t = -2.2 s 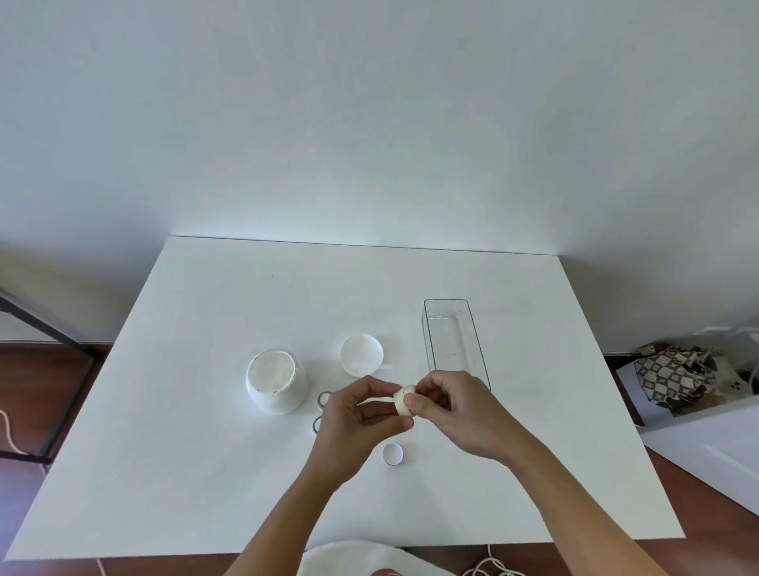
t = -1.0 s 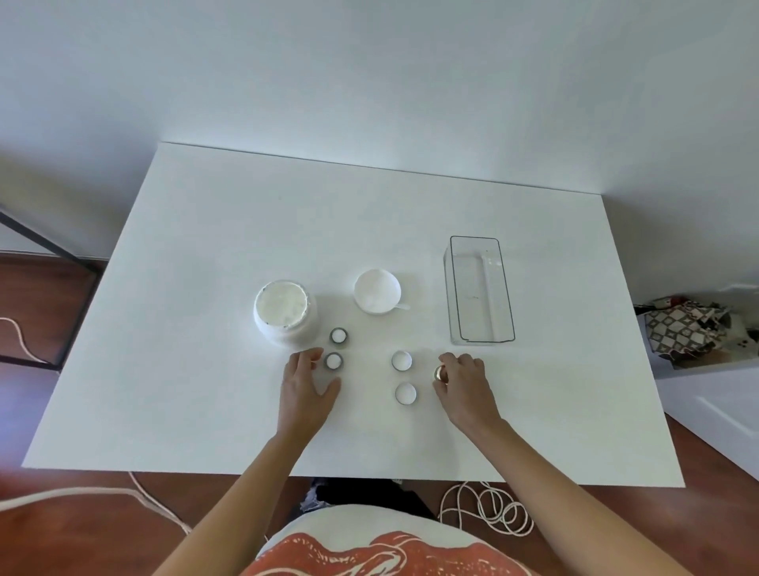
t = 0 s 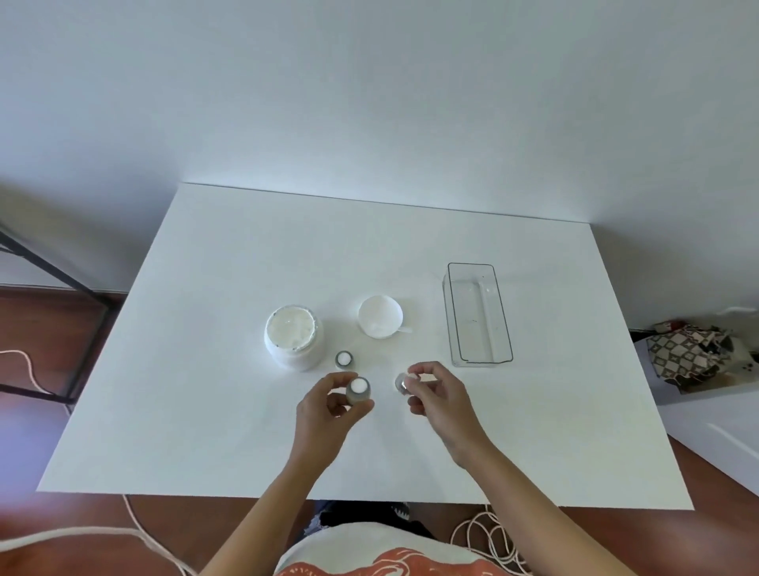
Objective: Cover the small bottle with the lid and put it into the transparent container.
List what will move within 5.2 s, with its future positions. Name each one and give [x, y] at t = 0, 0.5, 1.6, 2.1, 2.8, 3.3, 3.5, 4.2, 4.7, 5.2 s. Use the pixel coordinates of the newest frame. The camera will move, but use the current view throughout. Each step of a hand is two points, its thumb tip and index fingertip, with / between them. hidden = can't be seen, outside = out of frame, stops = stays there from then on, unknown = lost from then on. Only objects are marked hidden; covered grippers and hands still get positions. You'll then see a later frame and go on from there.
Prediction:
small cream bottle: [358, 388] [359, 407] [354, 426] [363, 409] [379, 403] [378, 403] [378, 398] [383, 399] [411, 360] [417, 346]
gold lid: [404, 384] [365, 399] [360, 419] [371, 405] [387, 401] [387, 401] [385, 394] [390, 393] [417, 358] [420, 343]
left hand: [369, 405]/[356, 383] [383, 435]/[369, 413] [384, 451]/[372, 422] [385, 425]/[373, 394] [392, 415]/[380, 385] [390, 416]/[380, 388] [390, 414]/[378, 385] [394, 415]/[383, 385] [370, 390]/[345, 354] [344, 357]/[318, 334]
right hand: [405, 380]/[406, 377] [377, 418]/[383, 404] [373, 429]/[381, 422] [381, 397]/[379, 380] [383, 378]/[398, 398] [379, 377]/[394, 401] [382, 394]/[379, 380] [387, 390]/[390, 399] [413, 364]/[418, 360] [426, 350]/[426, 337]

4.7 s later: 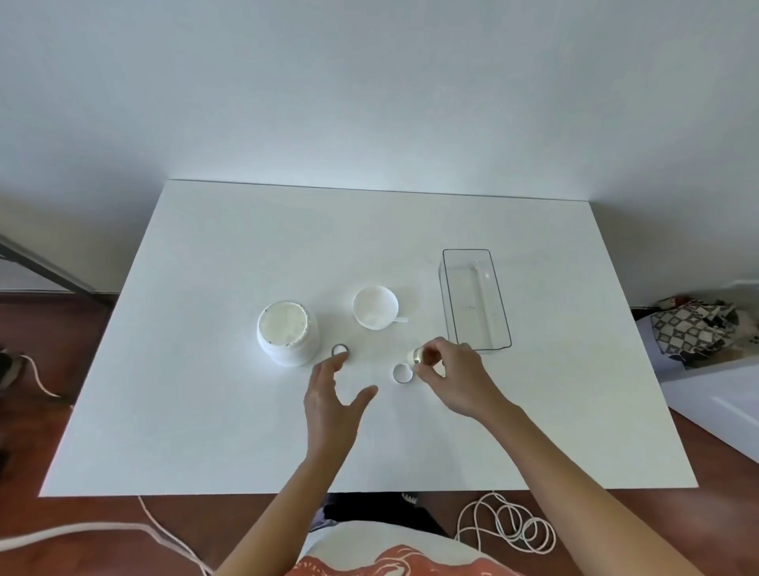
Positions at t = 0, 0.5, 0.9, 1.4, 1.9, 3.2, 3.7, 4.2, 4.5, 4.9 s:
small cream bottle: [415, 357] [420, 345] hidden hidden hidden hidden [409, 397] stops
gold lid: [421, 356] [424, 343] hidden hidden hidden hidden [411, 395] stops
small cream bottle: [340, 352] [340, 352] [334, 340] [352, 373] [373, 409] [375, 412] [380, 398] [381, 393] [381, 388] [385, 388]
gold lid: [402, 373] [402, 373] [402, 373] [399, 369] [393, 392] [380, 401] [387, 393] [389, 389] [389, 384] [395, 386]
left hand: [375, 390]/[350, 355] [349, 358]/[323, 337] [346, 346]/[328, 336] [365, 385]/[354, 369] [379, 429]/[369, 401] [388, 436]/[377, 417] [394, 423]/[382, 396] [392, 415]/[384, 386] [392, 410]/[383, 382] [395, 410]/[386, 380]
right hand: [417, 364]/[421, 360] [429, 350]/[429, 337] [420, 356]/[403, 330] [400, 373]/[393, 355] [390, 400]/[412, 406] [379, 421]/[376, 400] [383, 391]/[390, 395] [380, 368]/[399, 400] [394, 374]/[391, 371] [393, 367]/[404, 388]

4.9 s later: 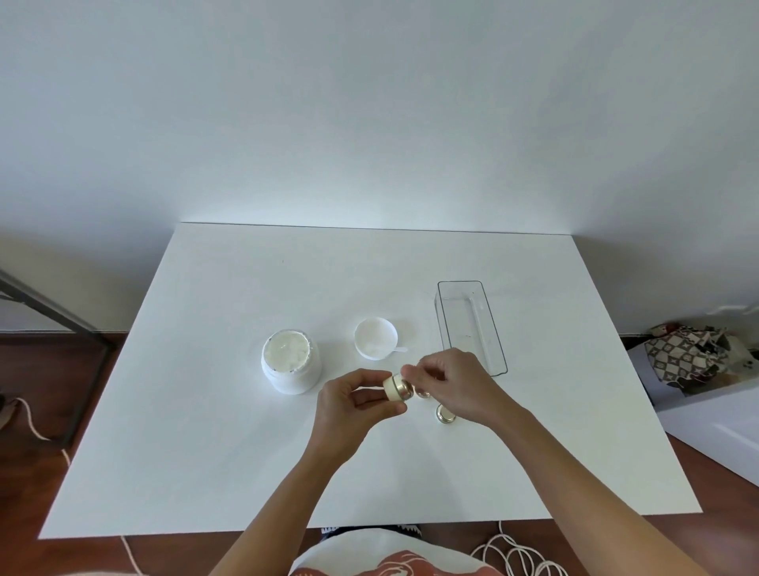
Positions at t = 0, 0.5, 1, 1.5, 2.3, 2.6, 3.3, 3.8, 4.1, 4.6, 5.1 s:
small cream bottle: [445, 416] [445, 416] [445, 416] [445, 416] [445, 416] [445, 416] [445, 416] [445, 416] [445, 416] [481, 385] [523, 368]
gold lid: [446, 413] [446, 413] [446, 413] [446, 413] [446, 413] [446, 413] [446, 413] [446, 413] [446, 413] [480, 383] [525, 366]
small cream bottle: [422, 394] [422, 394] [422, 394] [422, 394] [422, 394] [365, 398] [350, 394] [385, 360] [408, 364] [439, 363] [454, 371]
gold lid: [423, 392] [423, 392] [423, 392] [423, 392] [423, 392] [365, 396] [350, 392] [385, 358] [409, 362] [439, 361] [454, 369]
small cream bottle: [393, 390] [392, 385] [392, 389] [395, 385] [414, 383] [423, 356] [405, 361] [420, 367] stops
gold lid: [403, 387] [400, 383] [400, 386] [403, 382] [423, 382] [430, 355] [408, 360] [420, 365] stops
left hand: [402, 410]/[392, 381] [401, 408]/[390, 379] [403, 410]/[392, 382] [405, 407]/[394, 378] [383, 411]/[378, 372] [361, 410]/[371, 381] [353, 401]/[355, 383] [383, 369]/[389, 349] [404, 364]/[410, 351] [435, 362]/[440, 352] [449, 364]/[442, 338]
right hand: [400, 367]/[411, 389] [398, 382]/[400, 374] [398, 390]/[397, 379] [398, 386]/[400, 379] [415, 388]/[416, 381] [426, 363]/[429, 348] [423, 351]/[416, 355] [416, 363]/[415, 356] [418, 427]/[419, 422] [422, 431]/[422, 402] [460, 421]/[450, 409]

